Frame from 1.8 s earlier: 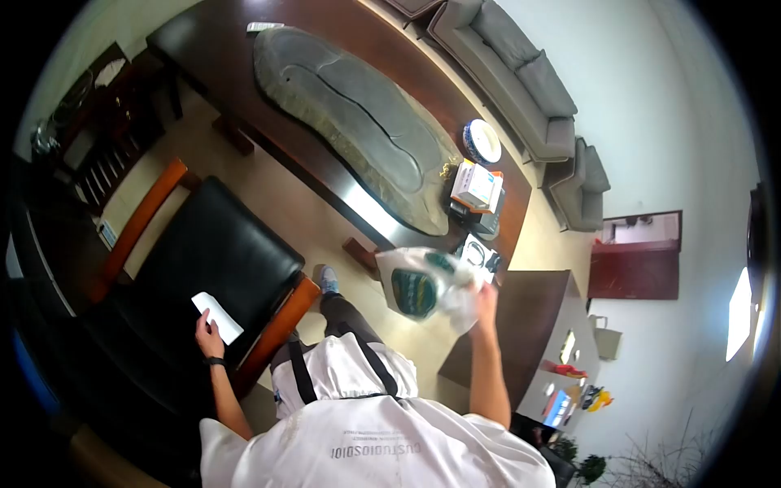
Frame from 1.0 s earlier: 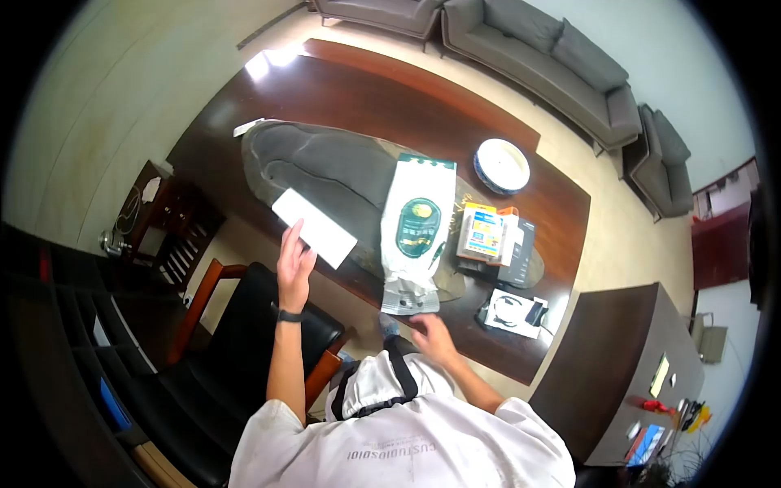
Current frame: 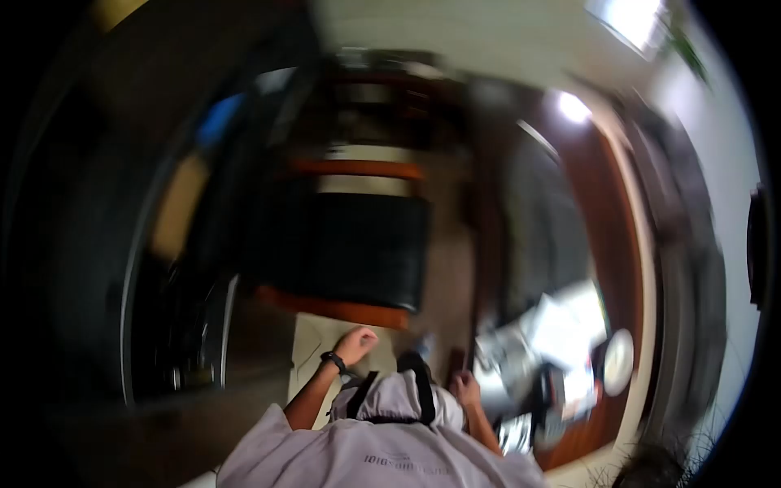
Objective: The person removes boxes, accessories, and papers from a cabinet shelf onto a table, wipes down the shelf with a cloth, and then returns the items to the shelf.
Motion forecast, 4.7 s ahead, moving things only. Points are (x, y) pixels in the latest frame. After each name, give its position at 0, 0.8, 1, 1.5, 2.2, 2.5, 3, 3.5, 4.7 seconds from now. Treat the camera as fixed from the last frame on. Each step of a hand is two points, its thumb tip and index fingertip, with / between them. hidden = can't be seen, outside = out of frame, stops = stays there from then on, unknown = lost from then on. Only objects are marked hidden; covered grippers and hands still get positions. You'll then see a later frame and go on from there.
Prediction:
dark grey cleaning cloth: hidden (105, 321) (112, 346) (107, 270) (107, 276) (103, 305) (103, 310) (102, 301) (108, 297)
left hand: (375, 340)/(373, 338) (151, 434)/(144, 433) (160, 427)/(153, 428) (118, 350)/(112, 346) (114, 345)/(109, 343) (117, 349)/(113, 350) stops
right hand: (455, 375)/(454, 375) (111, 334)/(102, 314) (118, 377)/(109, 368) (110, 275)/(106, 265) (114, 297)/(113, 289) (109, 313)/(108, 305) (110, 316)/(109, 307) (103, 310)/(106, 295) (107, 305)/(107, 298)

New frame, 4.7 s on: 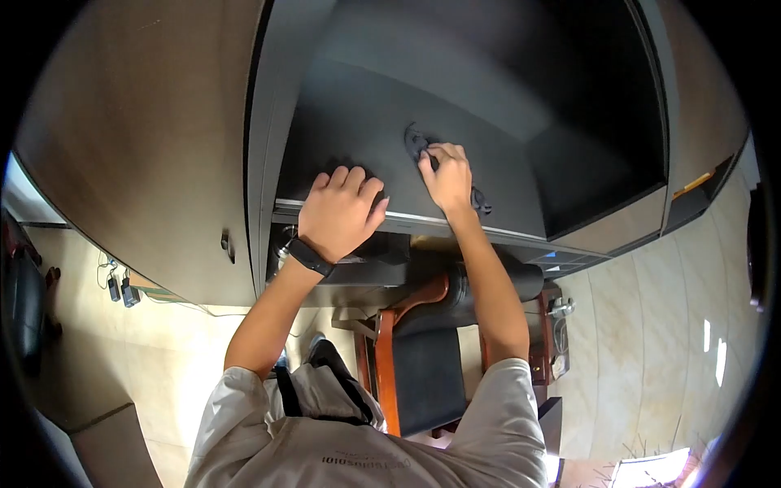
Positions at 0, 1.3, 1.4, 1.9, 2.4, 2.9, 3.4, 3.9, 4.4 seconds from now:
right hand: (423, 156)/(428, 152) (422, 154)/(427, 154) (420, 155)/(425, 155) (419, 156)/(421, 152) (415, 157)/(415, 151) (410, 165)/(408, 154) (415, 158)/(415, 147) (412, 162)/(411, 152) (413, 164)/(411, 154)

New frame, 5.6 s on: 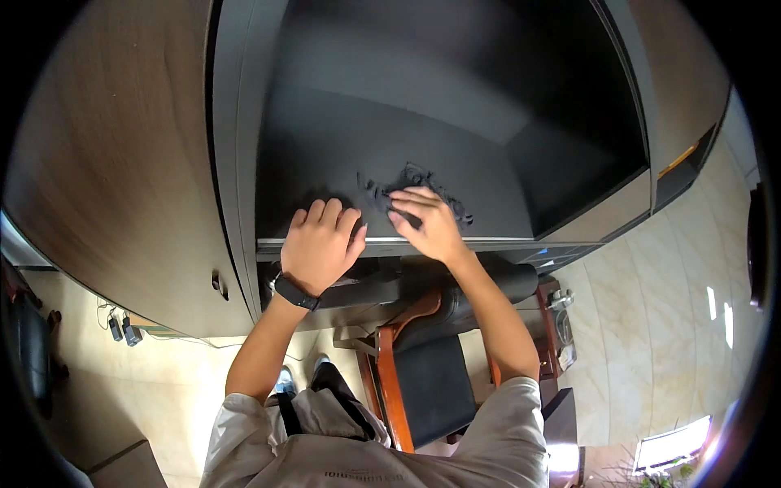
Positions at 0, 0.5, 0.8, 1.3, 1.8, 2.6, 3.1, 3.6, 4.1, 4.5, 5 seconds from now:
dark grey cleaning cloth: (412, 193) (401, 186) (406, 187) (399, 183) (393, 184) (387, 179) (456, 225) (415, 234) (340, 235) (393, 237) (470, 236)
left hand: (358, 230)/(352, 219) (360, 231)/(353, 219) (358, 232)/(352, 222) (359, 232)/(352, 221) (357, 232)/(350, 219) (357, 231)/(349, 220) (357, 232)/(351, 221) (364, 236)/(358, 225) (257, 314)/(268, 315) (276, 316)/(280, 318) (329, 293)/(329, 267)
right hand: (394, 217)/(395, 204) (373, 189)/(386, 175) (371, 189)/(386, 179) (357, 181)/(389, 170) (352, 184)/(387, 180) (363, 184)/(387, 179) (456, 240)/(454, 223) (401, 260)/(402, 244) (282, 266)/(283, 244) (395, 253)/(398, 238) (471, 248)/(475, 236)

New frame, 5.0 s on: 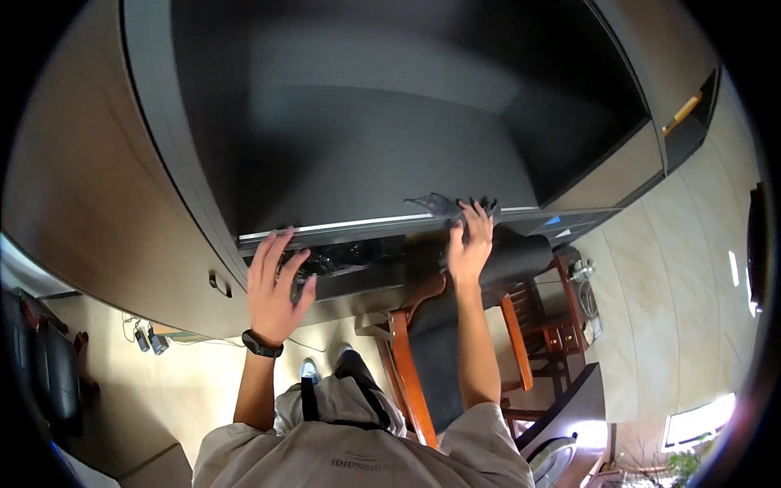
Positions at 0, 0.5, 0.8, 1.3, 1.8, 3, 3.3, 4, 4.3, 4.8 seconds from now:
dark grey cleaning cloth: (456, 210) (313, 234) (296, 221) (417, 190) (525, 189) (533, 167) (510, 124) (467, 107) (391, 88) (318, 112)
left hand: (308, 280)/(303, 255) (288, 310)/(279, 285) (260, 328)/(254, 313) (316, 302)/(318, 293) (336, 220)/(338, 209) (334, 210)/(326, 217) (328, 211)/(319, 218) (340, 211)/(338, 214) (348, 217)/(348, 216) (319, 365)/(320, 361)
right hand: (459, 222)/(463, 208) (273, 256)/(272, 238) (311, 182)/(313, 164) (398, 200)/(415, 192) (526, 194)/(532, 198) (521, 168)/(533, 162) (491, 116)/(502, 117) (445, 100)/(449, 101) (380, 79)/(382, 84) (321, 112)/(318, 109)

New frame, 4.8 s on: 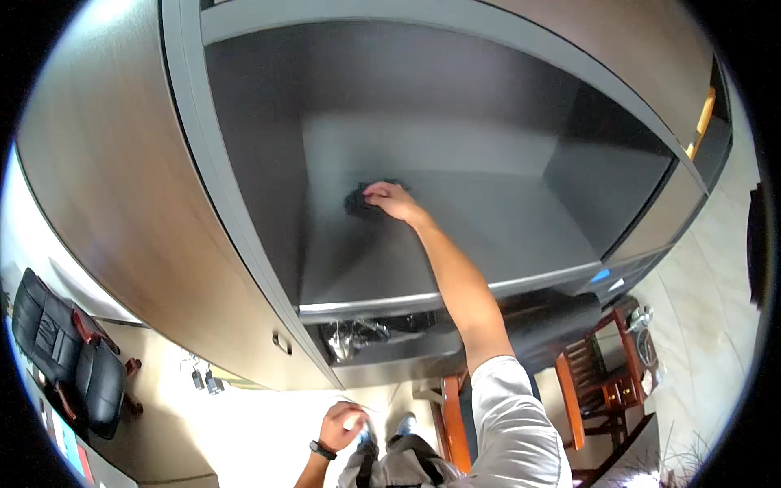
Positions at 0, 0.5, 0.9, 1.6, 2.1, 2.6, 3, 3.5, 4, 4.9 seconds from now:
dark grey cleaning cloth: (367, 199) (351, 302) (392, 386) (485, 278) (387, 282) (555, 256) (585, 246) (547, 264) (351, 282) (342, 174)
left hand: (363, 419)/(364, 415) (376, 452)/(378, 448) (377, 486)/(378, 482) (350, 457)/(349, 451) (344, 417)/(347, 412) (373, 331)/(378, 326) (390, 286)/(398, 281) (395, 292)/(403, 286) (325, 381)/(323, 381) (350, 382)/(348, 384)
right hand: (370, 199)/(368, 195) (331, 341)/(332, 333) (394, 366)/(398, 365) (457, 280)/(464, 268) (351, 304)/(351, 282) (552, 263)/(553, 253) (588, 253)/(588, 246) (524, 277)/(524, 263) (317, 321)/(311, 282) (324, 189)/(324, 178)

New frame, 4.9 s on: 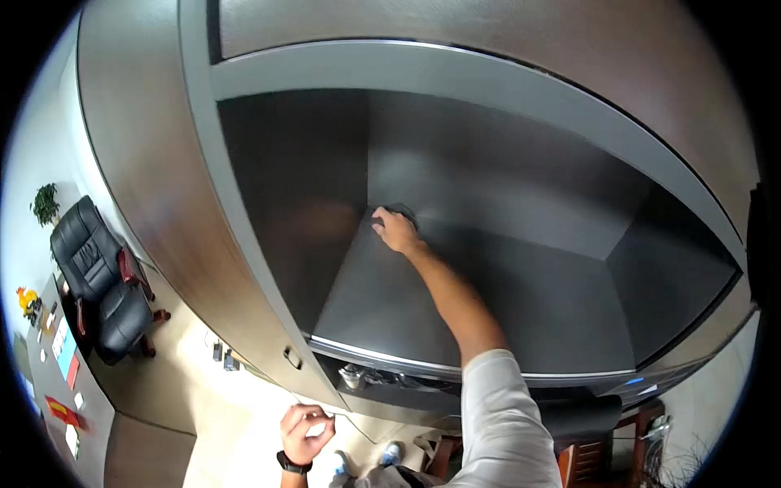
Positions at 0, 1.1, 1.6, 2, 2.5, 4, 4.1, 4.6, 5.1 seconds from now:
dark grey cleaning cloth: (398, 217) (556, 289) (357, 293) (432, 310) (428, 298) (444, 299) (442, 298) (448, 295) (547, 311)
left hand: (331, 419)/(326, 420) (393, 342)/(395, 339) (345, 390)/(343, 388) (338, 366)/(338, 363) (374, 329)/(377, 317) (370, 331)/(377, 311) (369, 328)/(376, 312) (380, 331)/(376, 327) (379, 325)/(371, 322)
right hand: (377, 228)/(379, 217) (539, 299)/(545, 287) (331, 319)/(338, 301) (429, 330)/(430, 316) (431, 319)/(434, 305) (430, 318)/(443, 311) (429, 318)/(442, 310) (437, 309)/(446, 301) (550, 326)/(554, 321)

